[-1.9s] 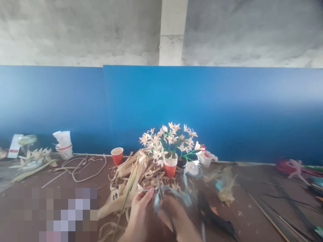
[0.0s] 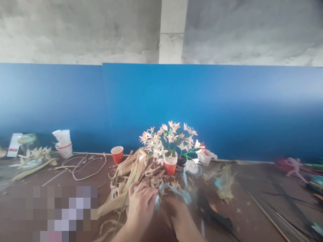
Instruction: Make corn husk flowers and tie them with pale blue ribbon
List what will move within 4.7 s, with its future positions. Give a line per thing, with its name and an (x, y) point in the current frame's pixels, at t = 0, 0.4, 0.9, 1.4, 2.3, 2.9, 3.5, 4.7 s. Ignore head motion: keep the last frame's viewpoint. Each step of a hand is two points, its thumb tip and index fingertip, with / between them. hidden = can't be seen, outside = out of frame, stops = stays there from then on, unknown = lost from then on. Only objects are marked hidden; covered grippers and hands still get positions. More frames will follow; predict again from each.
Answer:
small corn husk flower: hidden hidden (146, 194) hidden hidden (159, 189) (154, 185) (150, 180)
pale blue ribbon: (173, 189) (173, 189) (173, 189) (173, 189) (165, 187) (172, 190) (156, 222) (156, 222)
dark-handled scissors: (167, 210) (167, 211) (168, 209) (169, 228) (170, 231) stops
left hand: (153, 191)/(159, 196) (154, 193)/(159, 197) (151, 188)/(154, 190) (154, 191)/(157, 194) (150, 202)/(159, 204) (158, 194)/(158, 201) (155, 188)/(155, 190) (154, 185)/(154, 188)
right hand: (162, 212)/(163, 216) (163, 211)/(163, 215) (166, 207)/(165, 202) outside/(167, 226) (169, 195)/(166, 197) (171, 194)/(166, 193) (172, 180)/(173, 178) (167, 180)/(164, 180)

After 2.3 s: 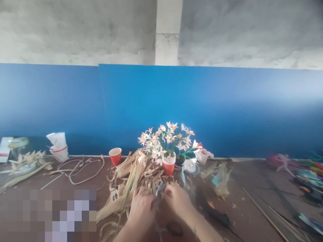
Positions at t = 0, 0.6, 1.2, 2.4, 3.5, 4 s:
small corn husk flower: hidden (158, 189) (153, 186) (149, 181) (150, 183) (151, 184)
pale blue ribbon: (164, 187) (171, 190) (156, 221) stops
left hand: (150, 202)/(159, 203) (157, 194)/(158, 201) (155, 188)/(154, 190) (153, 185)/(153, 188) (153, 187)/(155, 190) (154, 188)/(156, 190)
right hand: (168, 194)/(165, 197) (170, 194)/(165, 193) (171, 179)/(171, 178) (166, 180)/(163, 180) (158, 199)/(156, 198) (156, 196)/(157, 200)

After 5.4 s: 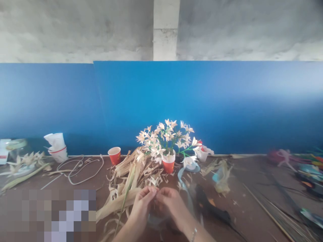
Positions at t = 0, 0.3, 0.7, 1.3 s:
small corn husk flower: (153, 182) (153, 181) (149, 174) (149, 175)
left hand: (157, 189)/(157, 194) (155, 187)/(156, 191) (151, 185)/(153, 187) (152, 185)/(154, 189)
right hand: (155, 193)/(158, 200) (155, 196)/(156, 199) (153, 202)/(153, 204) (153, 202)/(153, 203)

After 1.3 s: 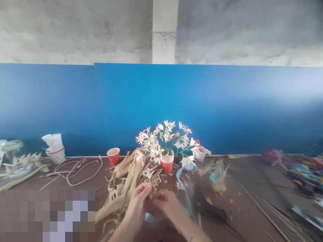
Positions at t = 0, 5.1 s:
right hand: (152, 202)/(152, 203) (213, 205)/(206, 196)

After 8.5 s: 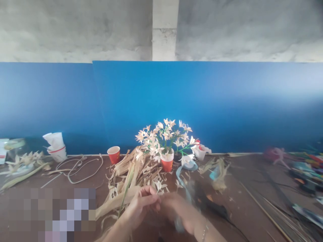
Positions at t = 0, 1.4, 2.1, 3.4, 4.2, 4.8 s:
small corn husk flower: (160, 186) (159, 181) (163, 187) (162, 189) (161, 193) (161, 193)
pale blue ribbon: (178, 222) (164, 191) (164, 194) (162, 196) (161, 201) (161, 201)
left hand: (158, 195)/(156, 199) (161, 191)/(158, 197) (163, 195)/(160, 199) (160, 192)/(158, 202) (161, 200)/(160, 209) (162, 203)/(160, 211)
right hand: (158, 200)/(159, 208) (162, 194)/(164, 194) (162, 194)/(169, 199) (162, 196)/(164, 196) (161, 199)/(157, 199) (160, 200)/(159, 202)

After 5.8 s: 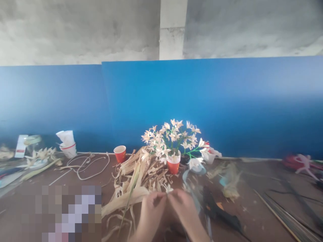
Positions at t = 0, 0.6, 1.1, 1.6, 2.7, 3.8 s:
small corn husk flower: (168, 190) (167, 191) (163, 184) (162, 184) hidden (169, 197)
pale blue ribbon: (188, 187) (168, 195) (165, 195) (164, 195) (163, 195) (171, 222)
left hand: (168, 197)/(169, 199) (167, 192)/(165, 200) (163, 187)/(161, 195) (162, 187)/(160, 196) unknown
right hand: (168, 195)/(168, 199) (168, 195)/(169, 199) (169, 194)/(170, 201) (168, 196)/(168, 201) (169, 195)/(168, 201) (174, 205)/(165, 191)

